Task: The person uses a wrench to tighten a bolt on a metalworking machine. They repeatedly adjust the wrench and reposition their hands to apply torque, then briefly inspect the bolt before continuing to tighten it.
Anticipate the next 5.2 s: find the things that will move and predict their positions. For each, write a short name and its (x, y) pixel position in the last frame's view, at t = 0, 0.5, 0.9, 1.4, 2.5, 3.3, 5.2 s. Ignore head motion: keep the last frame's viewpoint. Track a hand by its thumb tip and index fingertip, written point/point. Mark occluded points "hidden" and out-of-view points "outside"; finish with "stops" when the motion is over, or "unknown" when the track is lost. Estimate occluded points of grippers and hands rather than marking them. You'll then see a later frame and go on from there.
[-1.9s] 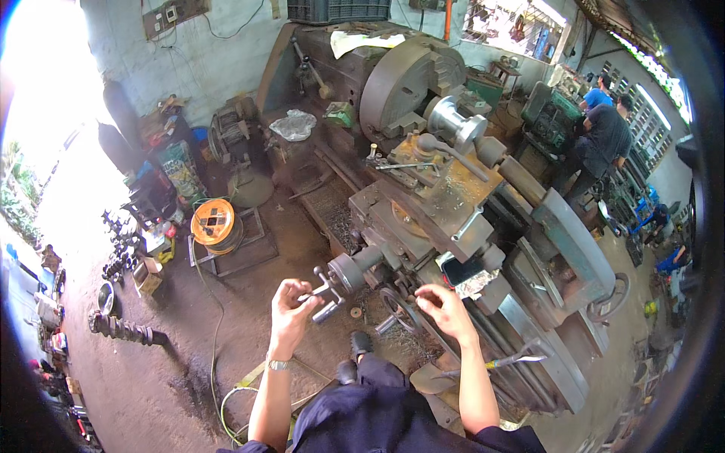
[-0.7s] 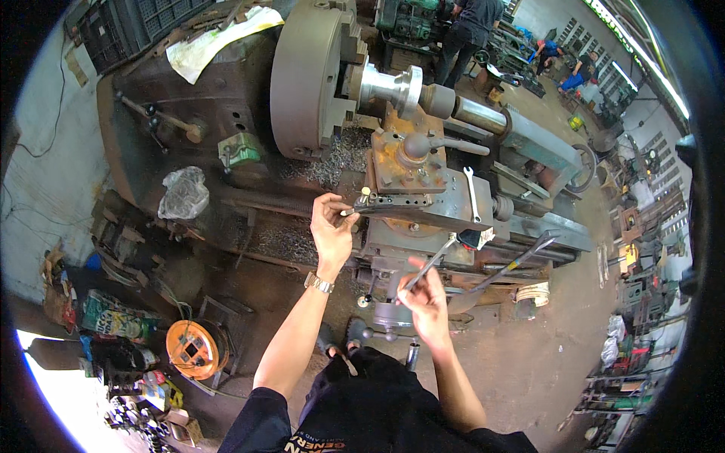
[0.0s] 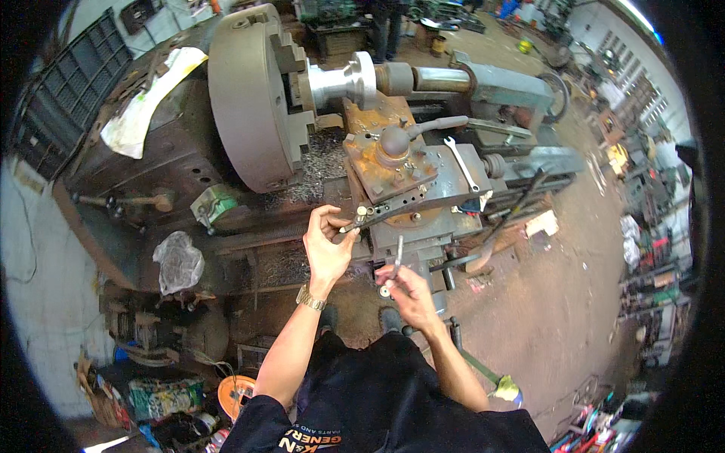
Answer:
long L-shaped hex key: (398, 259) (441, 241) (392, 201) (389, 195) (374, 210) (363, 216) (379, 192)
small steel cutting bit: (349, 226) (356, 228) (354, 225) (352, 224) (335, 218) hidden hidden
left hand: (358, 231)/(339, 210) (362, 233)/(347, 211) (361, 228)/(345, 208) (358, 227)/(343, 208) (346, 219)/(332, 201) (353, 235)/(334, 217) (358, 222)/(356, 198)
right hand: (385, 283)/(379, 273) (447, 257)/(446, 243) (407, 210)/(405, 198) (401, 199)/(393, 190) (375, 225)/(380, 230) (358, 229)/(346, 241) (388, 195)/(388, 186)

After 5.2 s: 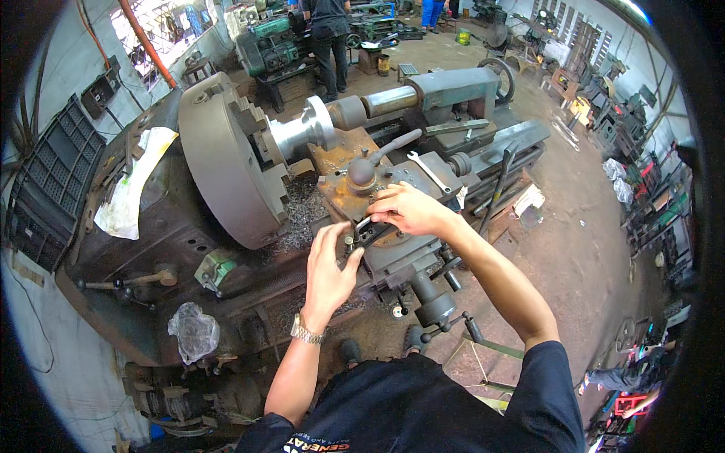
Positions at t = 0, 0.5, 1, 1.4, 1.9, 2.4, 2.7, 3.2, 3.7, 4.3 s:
long L-shaped hex key: (366, 221) (370, 213) (363, 217) (364, 217) (370, 217) (379, 216) (382, 217) (384, 221) (384, 222) (378, 223)
left hand: (355, 253)/(347, 232) (352, 230)/(348, 225) (349, 228)/(348, 220) (346, 228)/(348, 221) (350, 226)/(353, 220) (356, 222)/(360, 219) (357, 225)/(363, 223) (363, 225)/(368, 225) (363, 225)/(367, 222) (361, 228)/(362, 226)
right hand: (375, 221)/(372, 213) (375, 218)/(386, 196) (369, 218)/(389, 209) (368, 219)/(385, 209) (371, 218)/(392, 210) (377, 220)/(405, 214) (377, 222)/(410, 218) (381, 224)/(414, 224) stops

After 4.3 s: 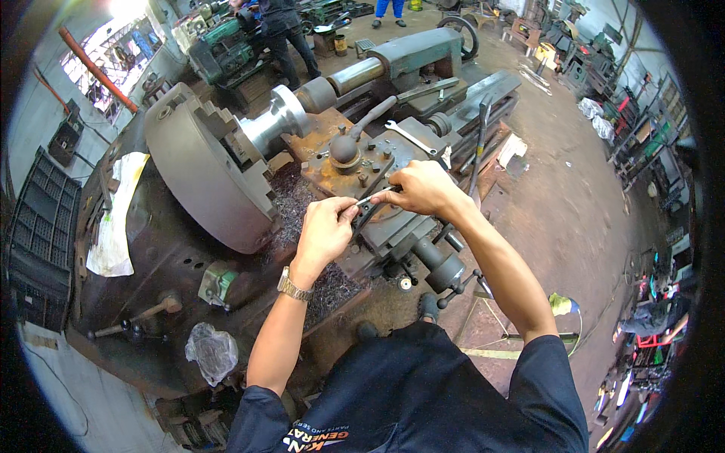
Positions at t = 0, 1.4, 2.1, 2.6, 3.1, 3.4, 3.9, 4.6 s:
silver open-end wrench: (410, 137) (410, 137) (410, 137) (410, 137) (404, 138) (407, 141) (418, 160) (369, 204)
long L-shaped hex key: (372, 198) (376, 197) (366, 208) (421, 127) stops
left hand: (355, 207)/(355, 205) (358, 205)/(358, 207) (355, 217)/(349, 207) (348, 235)/(337, 229) (339, 238)/(335, 232) (343, 235)/(337, 228) (350, 233)/(341, 223) (355, 229)/(342, 219)
right hand: (373, 202)/(404, 193) (367, 201)/(400, 195) (375, 211)/(405, 208) (434, 139)/(434, 142) (425, 152)/(424, 143) (427, 158)/(422, 147) (442, 166)/(438, 161) (393, 196)/(384, 189)

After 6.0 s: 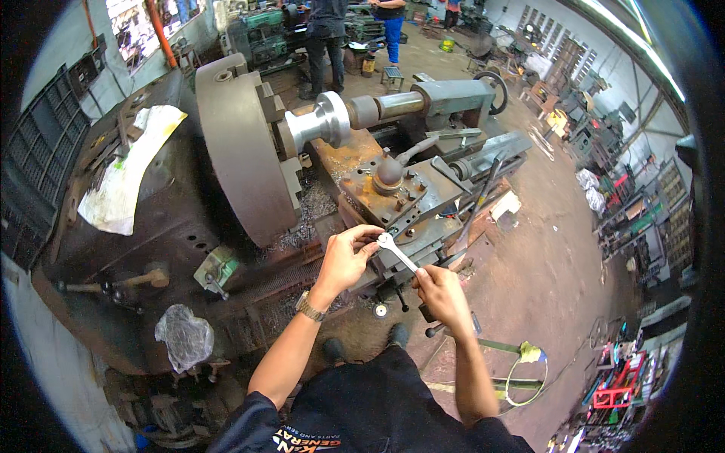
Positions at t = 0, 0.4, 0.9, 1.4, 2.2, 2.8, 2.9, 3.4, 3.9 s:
silver open-end wrench: (401, 256) (395, 258) (365, 260) (405, 250) (400, 240) (399, 244) (399, 250) (386, 265) (364, 262)
left hand: (377, 244)/(380, 231) (346, 254)/(351, 241) (316, 264)/(318, 252) (356, 267)/(353, 238) (371, 247)/(368, 235) (370, 241)/(375, 230) (371, 239)/(378, 228) (378, 241)/(388, 231) (370, 243)/(383, 233)
right hand: (417, 269)/(418, 287) (410, 273)/(407, 293) (361, 266)/(342, 274) (421, 259)/(414, 259) (414, 245)/(414, 256) (410, 253)/(418, 260) (407, 260)/(411, 272) (390, 279)/(379, 288) (344, 266)/(333, 268)

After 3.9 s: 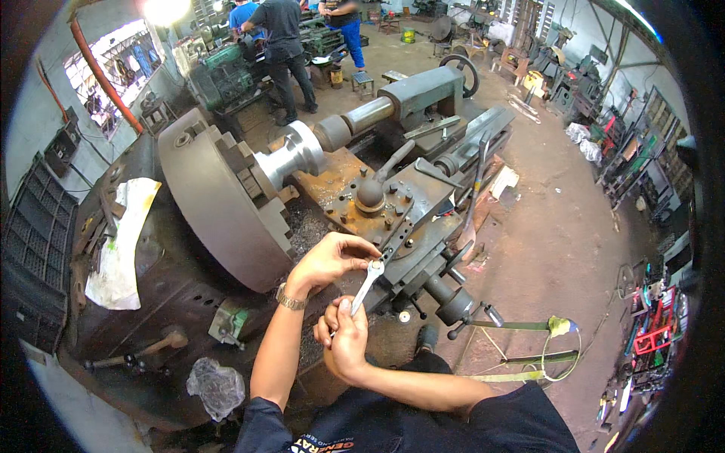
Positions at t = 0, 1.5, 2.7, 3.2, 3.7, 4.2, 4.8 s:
silver open-end wrench: (364, 290) (393, 258) (401, 280) (407, 280) (395, 255) (388, 250) (389, 245)
right hand: (346, 298)/(335, 302) (409, 257)/(421, 271) (418, 290)/(418, 310) (426, 287)/(434, 302) (410, 249)/(429, 250) (403, 242)/(423, 242) (403, 237)/(424, 238)

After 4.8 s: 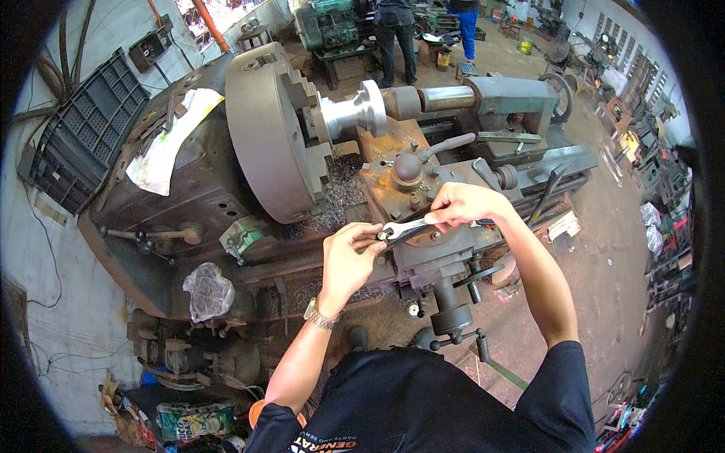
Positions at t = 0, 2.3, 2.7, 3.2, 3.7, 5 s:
silver open-end wrench: (409, 225) (411, 228) (415, 227) (423, 236) (420, 243) (414, 408)
hex-head clamp bolt: (383, 236) (387, 224) (394, 226) (403, 229) (402, 227) (348, 211)
left hand: (382, 246)/(381, 227) (389, 225)/(389, 220) (397, 237)/(395, 219) (400, 234)/(401, 220) (399, 232)/(404, 220) (348, 210)/(350, 193)
right hand: (425, 223)/(447, 234) (412, 234)/(438, 234) (411, 233)/(441, 236) (414, 240)/(446, 248) (412, 244)/(441, 261) (411, 414)/(400, 420)

